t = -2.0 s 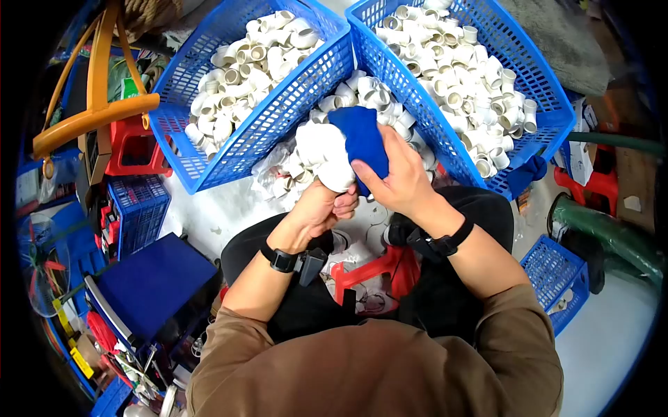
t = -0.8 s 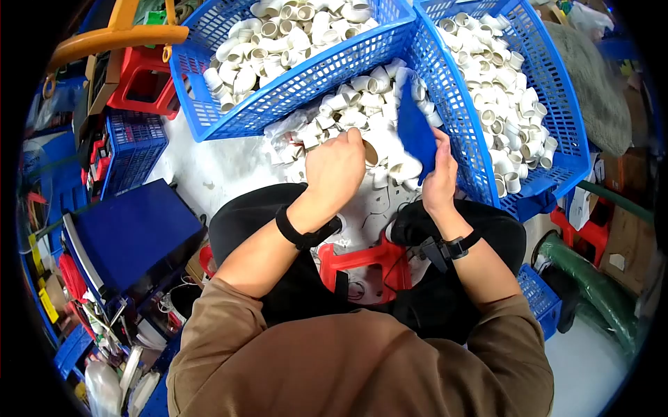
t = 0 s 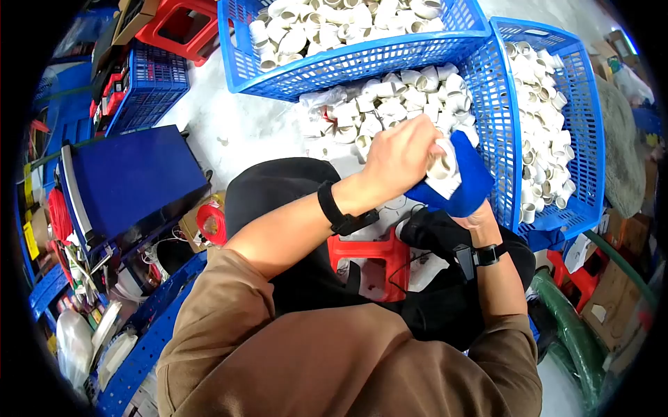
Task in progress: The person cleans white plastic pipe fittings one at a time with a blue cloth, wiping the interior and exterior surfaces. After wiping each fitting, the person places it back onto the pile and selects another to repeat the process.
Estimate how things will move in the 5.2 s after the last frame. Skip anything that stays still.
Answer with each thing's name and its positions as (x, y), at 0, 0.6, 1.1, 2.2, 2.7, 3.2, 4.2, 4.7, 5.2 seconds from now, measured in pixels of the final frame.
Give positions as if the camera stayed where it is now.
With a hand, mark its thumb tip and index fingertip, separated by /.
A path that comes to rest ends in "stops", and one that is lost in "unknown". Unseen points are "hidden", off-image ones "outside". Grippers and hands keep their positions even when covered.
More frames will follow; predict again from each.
blue cleaning cloth: (468, 181) (476, 161) (472, 172) (484, 178) (491, 206) (446, 169) (597, 205) (589, 177) (575, 171)
white plastic pipe fitting: (443, 168) (460, 141) (456, 175) hidden (600, 227) hidden hidden hidden hidden
left hand: (432, 141)/(430, 134) (436, 141)/(439, 136) (456, 166)/(456, 140) (483, 162)/(469, 160) (596, 233)/(600, 209) (556, 236)/(565, 229) (449, 146)/(444, 135) (439, 145)/(436, 141) (438, 127)/(434, 130)
right hand: (457, 160)/(439, 135) (445, 169)/(461, 142) (454, 210)/(449, 154) (499, 151)/(481, 163) (527, 163)/(524, 148) (482, 133)/(488, 113) (612, 216)/(620, 201) (608, 190)/(606, 165) (600, 186)/(591, 148)

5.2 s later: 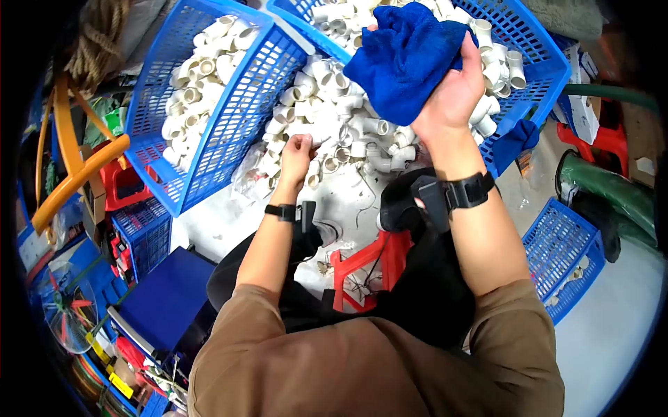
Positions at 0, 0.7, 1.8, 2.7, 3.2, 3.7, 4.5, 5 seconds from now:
blue cleaning cloth: (407, 58) (283, 244) (203, 385) outside outside outside outside outside
white pipe elbow with capped port: (319, 131) (221, 199) hidden outside outside outside outside outside
left hand: (307, 133)/(310, 136) (199, 223)/(236, 199) (195, 366)/(199, 328) outside/(205, 413) outside outside outside outside
right hand: (470, 33)/(400, 9) (341, 229)/(263, 220) (223, 399)/(200, 379) outside outside outside outside outside

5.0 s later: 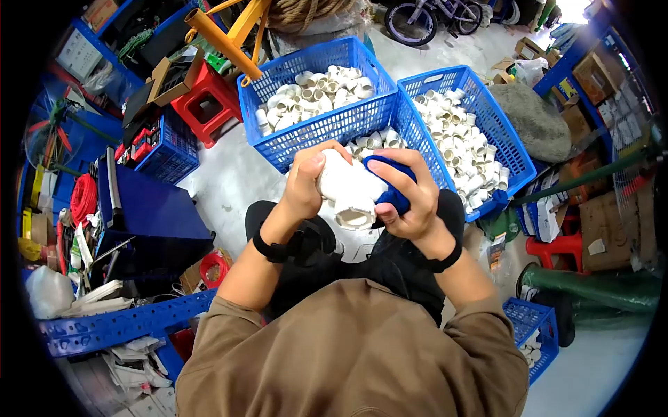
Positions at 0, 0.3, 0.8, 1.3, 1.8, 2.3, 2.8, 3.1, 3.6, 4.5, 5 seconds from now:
blue cleaning cloth: (390, 181) (379, 231) (361, 209) (371, 161) (376, 212) (378, 188) (379, 179) (373, 165) (371, 227) (374, 231) (380, 187)
white pipe elbow with capped port: (350, 188) (344, 216) (346, 156) (346, 150) (356, 165) (358, 155) (355, 177) (337, 186) (349, 173) (356, 196) (350, 190)
left hand: (320, 152)/(349, 162) (339, 192)/(351, 184) (307, 159)/(324, 147) (354, 168)/(334, 155) (351, 187)/(335, 158) (357, 176)/(333, 150) (351, 159)/(345, 153) (342, 153)/(345, 154) (333, 153)/(334, 140) (369, 187)/(361, 173) (325, 155)/(348, 155)
right hand: (370, 205)/(376, 159) (361, 175)/(364, 192) (403, 158)/(363, 145) (368, 150)/(373, 150) (385, 137)/(357, 144) (375, 150)/(386, 142) (372, 179)/(376, 149) (353, 191)/(353, 168) (373, 162)/(353, 178) (368, 160)/(362, 167) (406, 151)/(375, 141)

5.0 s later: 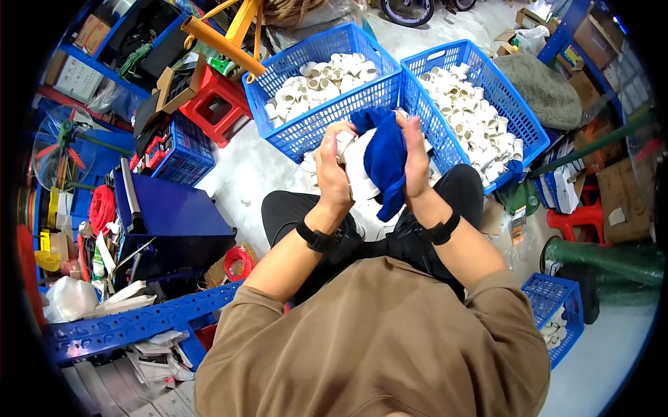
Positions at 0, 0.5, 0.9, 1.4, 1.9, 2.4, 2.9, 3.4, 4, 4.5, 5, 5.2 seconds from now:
blue cleaning cloth: (385, 156) (361, 172) (405, 126) (412, 102) (414, 137) (416, 134) (446, 131) (466, 118) (461, 116) (443, 109) (429, 106) (435, 122)
white pipe elbow with capped port: (357, 163) (336, 137) (373, 125) (386, 132) (384, 127) (375, 110) (438, 73) hidden hidden hidden hidden hidden
white plastic pipe elbow: hidden hidden hidden hidden hidden hidden hidden hidden hidden hidden (416, 99) (423, 113)
left hand: (328, 131)/(351, 129) (297, 123)/(321, 121) (385, 137)/(354, 121) (407, 123)/(377, 116) (343, 93)/(378, 91) (351, 86)/(377, 84) (422, 58)/(425, 74) (400, 116)/(393, 120) (391, 135)/(376, 128) (390, 133)/(379, 125) (420, 122)/(416, 101) (421, 128)/(422, 108)
right hand: (406, 118)/(377, 113) (351, 140)/(359, 142) (391, 123)/(376, 124) (404, 116)/(411, 96) (441, 112)/(407, 103) (431, 123)/(416, 124) (461, 121)/(452, 117) (484, 118)/(474, 103) (482, 116)/(467, 102) (446, 107)/(448, 106) (423, 113)/(436, 102) (431, 118)/(427, 119)

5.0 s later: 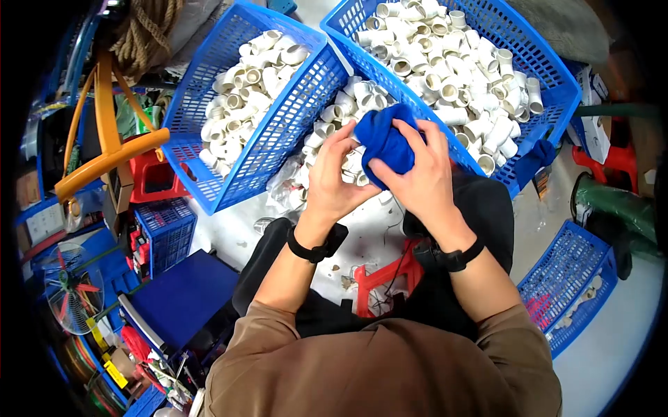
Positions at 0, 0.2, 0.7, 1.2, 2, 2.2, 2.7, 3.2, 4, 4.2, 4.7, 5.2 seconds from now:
blue cleaning cloth: (386, 141) (407, 180) (442, 210) (431, 254) (422, 243) (428, 204) (436, 254) (423, 215) (430, 261) (420, 255) (432, 182) (455, 163)
white plastic pipe elbow: (357, 133) (379, 173) (405, 220) (399, 254) (395, 234) (394, 247) (381, 257) (378, 241) (365, 242) (383, 260) (215, 186) hidden
left hand: (380, 173)/(358, 139) (383, 202)/(373, 168) (404, 244)/(387, 212) (401, 272)/(389, 252) (414, 278)/(385, 205) (435, 296)/(388, 200) (357, 262)/(394, 180) (341, 220)/(392, 208) (337, 228)/(362, 184) (369, 254)/(383, 201) (193, 200)/(238, 185) (305, 163)/(300, 168)
right hand: (379, 160)/(399, 124) (394, 188)/(391, 168) (439, 206)/(414, 185) (431, 213)/(395, 212) (421, 192)/(393, 189) (423, 211)/(417, 180) (406, 291)/(453, 244) (416, 222)/(424, 187) (432, 301)/(409, 247) (423, 270)/(414, 225) (449, 148)/(435, 137) (501, 143)/(466, 125)

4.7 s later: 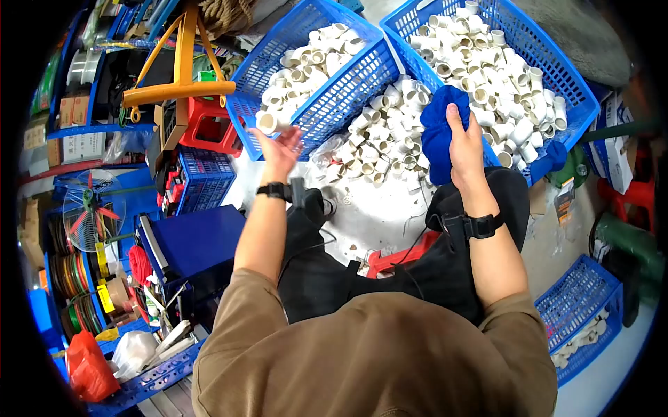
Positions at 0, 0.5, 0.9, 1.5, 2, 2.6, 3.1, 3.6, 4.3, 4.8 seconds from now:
blue cleaning cloth: (441, 130) (461, 119) (439, 112) (413, 109) (378, 170) (408, 178) (383, 129) (423, 175) (424, 158) (407, 145)
white plastic pipe tee: hidden hidden hidden (360, 125) (361, 198) (381, 148) hidden hidden (385, 157) (377, 168)
left hand: (250, 127)/(289, 127) (349, 134)/(343, 139) (362, 131)/(344, 124) (350, 121)/(346, 117) (355, 159)/(349, 179) (340, 144)/(356, 148) (375, 137)/(364, 148) (383, 150)/(383, 174) (353, 129)/(373, 133) (365, 141)/(389, 137)
right hand: (453, 100)/(447, 99) (499, 107)/(469, 90) (450, 120)/(450, 93) (411, 140)/(426, 101) (372, 169)/(375, 149) (433, 143)/(409, 129) (391, 172)/(381, 142) (452, 127)/(438, 120) (449, 143)/(409, 124) (404, 163)/(404, 135)

